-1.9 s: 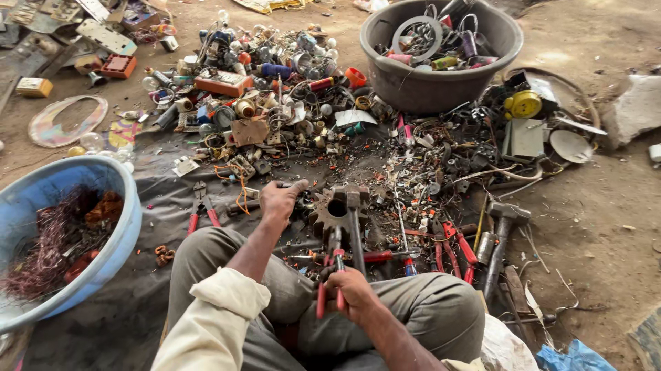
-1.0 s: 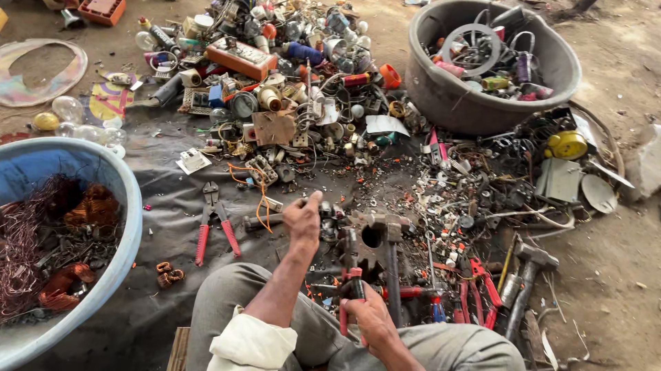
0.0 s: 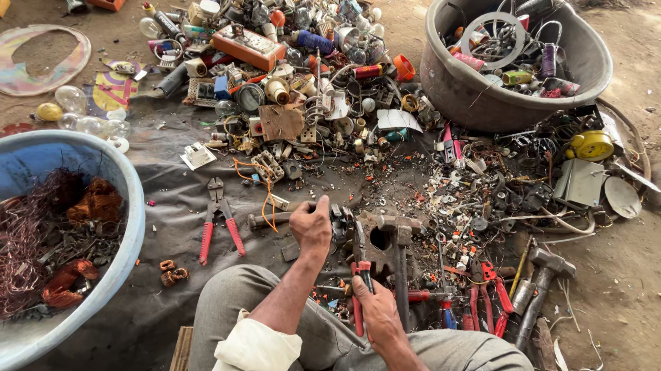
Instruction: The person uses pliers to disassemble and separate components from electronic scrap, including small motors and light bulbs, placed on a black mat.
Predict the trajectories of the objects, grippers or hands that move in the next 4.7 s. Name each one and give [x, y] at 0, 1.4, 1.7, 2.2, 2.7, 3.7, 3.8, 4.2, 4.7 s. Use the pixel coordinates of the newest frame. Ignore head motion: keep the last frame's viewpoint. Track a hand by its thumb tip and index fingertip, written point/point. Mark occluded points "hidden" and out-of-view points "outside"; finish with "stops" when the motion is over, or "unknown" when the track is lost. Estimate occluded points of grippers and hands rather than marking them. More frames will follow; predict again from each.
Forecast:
red and black handled pliers: [360, 272] [369, 291] [376, 305] [404, 296] [407, 287] [409, 260] [399, 275] [369, 288] [356, 257]
round black motor stator: [340, 224] [335, 227] [315, 212] [315, 205] [330, 214] [329, 208] [325, 206] [324, 200] [330, 210]
left hand: [323, 197]/[326, 212] [318, 194]/[316, 207] [294, 190]/[297, 200] [302, 186]/[305, 198] [311, 185]/[317, 200] [302, 179]/[308, 198] [300, 179]/[307, 196] [299, 175]/[304, 190] [304, 178]/[310, 195]
right hand: [357, 278]/[351, 293] [363, 308]/[360, 315] [372, 327]/[368, 321] [399, 309]/[389, 312] [405, 304]/[400, 289] [412, 268]/[400, 256] [398, 282]/[388, 272] [368, 311]/[362, 297] [356, 275]/[348, 263]

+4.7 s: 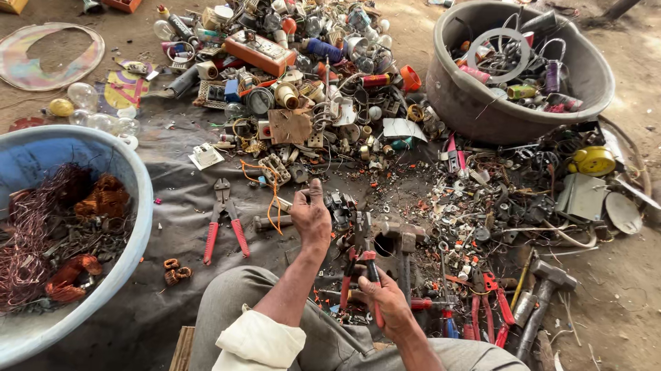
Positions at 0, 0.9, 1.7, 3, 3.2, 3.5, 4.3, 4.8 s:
red and black handled pliers: [362, 261] [375, 257] [369, 283] [409, 256] [422, 247] [424, 261] [438, 251] [449, 257]
round black motor stator: [339, 213] [344, 230] [324, 213] [318, 209] [340, 253] [308, 201] [309, 210] [313, 219]
left hand: [315, 181]/[319, 198] [326, 186]/[328, 212] [301, 181]/[306, 198] [291, 180]/[295, 193] [352, 206]/[346, 223] [270, 176]/[279, 194] [300, 182]/[309, 192] [303, 188]/[313, 194]
right hand: [363, 278]/[355, 267] [365, 269]/[365, 280] [360, 299]/[357, 305] [401, 261]/[396, 262] [413, 253]/[406, 255] [416, 272]/[406, 273] [435, 253]/[428, 251] [445, 254]/[440, 259]

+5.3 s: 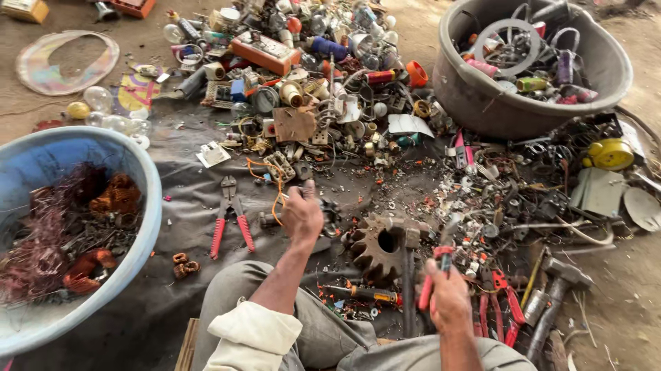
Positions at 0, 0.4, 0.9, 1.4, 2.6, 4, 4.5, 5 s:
red and black handled pliers: [441, 258] [374, 269] [376, 264] [375, 262] [390, 265] [418, 264] [433, 261] [429, 258]
round black motor stator: [327, 217] [344, 221] [350, 225] [344, 221] [325, 212] [324, 203] [327, 213] [337, 222]
left hand: [311, 179]/[308, 196] [329, 184]/[329, 200] [344, 191]/[335, 200] [321, 183]/[325, 197] [306, 177]/[304, 187] [290, 176]/[300, 188] [313, 181]/[315, 194] [313, 180]/[325, 198]
right hand: [432, 262]/[429, 262] [373, 288]/[366, 282] [367, 281]/[371, 288] [366, 278]/[366, 275] [381, 286]/[381, 295] [402, 282]/[402, 290] [419, 273]/[415, 276] [419, 266]/[416, 268]

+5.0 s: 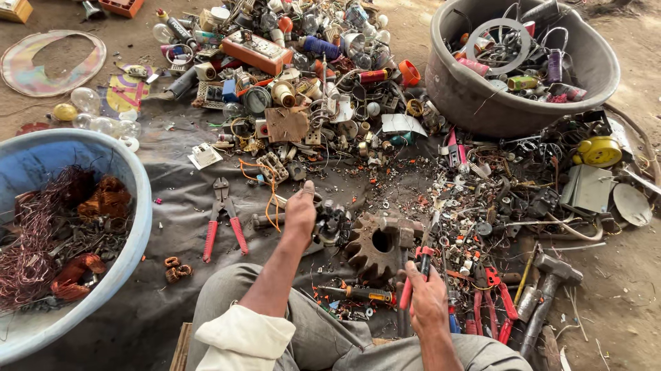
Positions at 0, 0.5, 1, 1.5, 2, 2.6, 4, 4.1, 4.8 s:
red and black handled pliers: [422, 257] [370, 271] [374, 267] [386, 259] [389, 262] [397, 263] [406, 264] [408, 263] [362, 277]
left hand: [306, 180]/[319, 198] [320, 181]/[325, 204] [327, 187]/[333, 207] [321, 184]/[329, 205] [306, 181]/[317, 194] [310, 183]/[315, 196] [302, 180]/[304, 196] stops
right hand: [413, 265]/[410, 267] [364, 287]/[366, 295] [365, 285]/[368, 291] [377, 273]/[384, 287] [377, 277]/[384, 292] [385, 283]/[385, 289] [397, 275]/[395, 272] [394, 273]/[394, 277] [355, 297]/[352, 289]

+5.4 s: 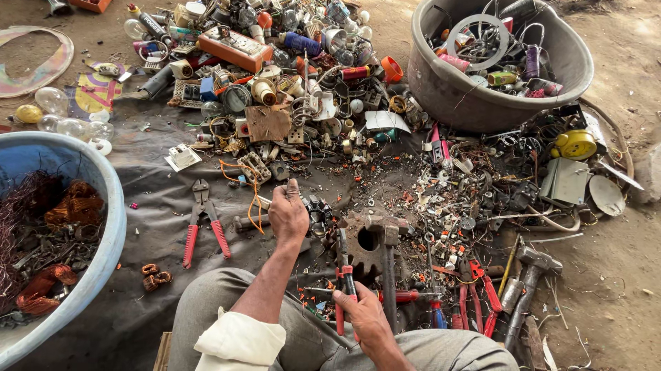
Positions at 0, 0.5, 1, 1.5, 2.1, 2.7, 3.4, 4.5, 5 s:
red and black handled pliers: [345, 274] [346, 272] [349, 267] [351, 264] [363, 263] [364, 270] [380, 263] [416, 262] [436, 260]
round black motor stator: [317, 216] [320, 218] [326, 224] [324, 224] [323, 227] [321, 227] [317, 227] [299, 210] [281, 208]
left hand: [292, 182]/[295, 196] [295, 182]/[298, 196] [307, 188]/[307, 199] [301, 185]/[308, 199] [299, 186]/[306, 202] [296, 183]/[300, 198] [298, 186]/[300, 204] [275, 184]/[280, 197] [266, 187]/[263, 198]
right hand: [335, 292]/[335, 292] [337, 290]/[337, 290] [339, 286]/[338, 283] [342, 282]/[343, 287] [351, 285]/[353, 290] [352, 294]/[355, 299] [366, 283]/[366, 287] [406, 271]/[406, 267] [403, 269]/[430, 257]

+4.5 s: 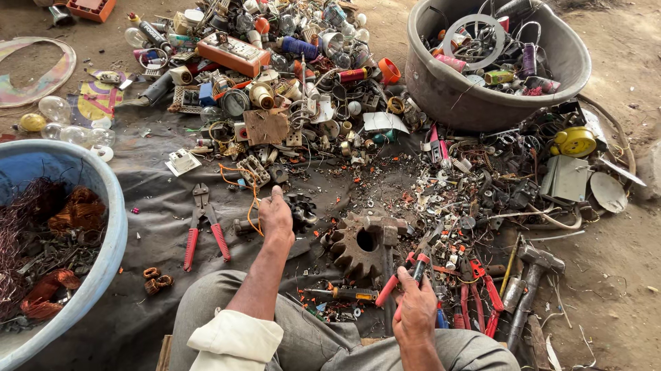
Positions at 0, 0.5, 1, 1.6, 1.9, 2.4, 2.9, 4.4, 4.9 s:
red and black handled pliers: [416, 263] [436, 261] [424, 257] [377, 258] [375, 257] [351, 267] [337, 270] [328, 298] [328, 298]
round black motor stator: [299, 212] [281, 210] [283, 204] stops
small dark ring-shaped motor part: hidden hidden hidden hidden [355, 251] [329, 208] [312, 197] [371, 229] [365, 230]
left hand: [275, 187]/[280, 199] [266, 190]/[263, 201] [274, 185]/[253, 191] [354, 216]/[351, 216] [360, 257]/[358, 250] [334, 207]/[335, 207] [318, 196]/[321, 192] [382, 235]/[379, 227] [370, 233]/[368, 229]
right hand: [406, 272]/[407, 268] [403, 270]/[430, 258] [429, 282]/[418, 259] [366, 277]/[374, 274] [364, 278]/[371, 271] [337, 305]/[347, 269] [333, 303]/[337, 298] [428, 226]/[460, 206] [416, 262]/[436, 227]

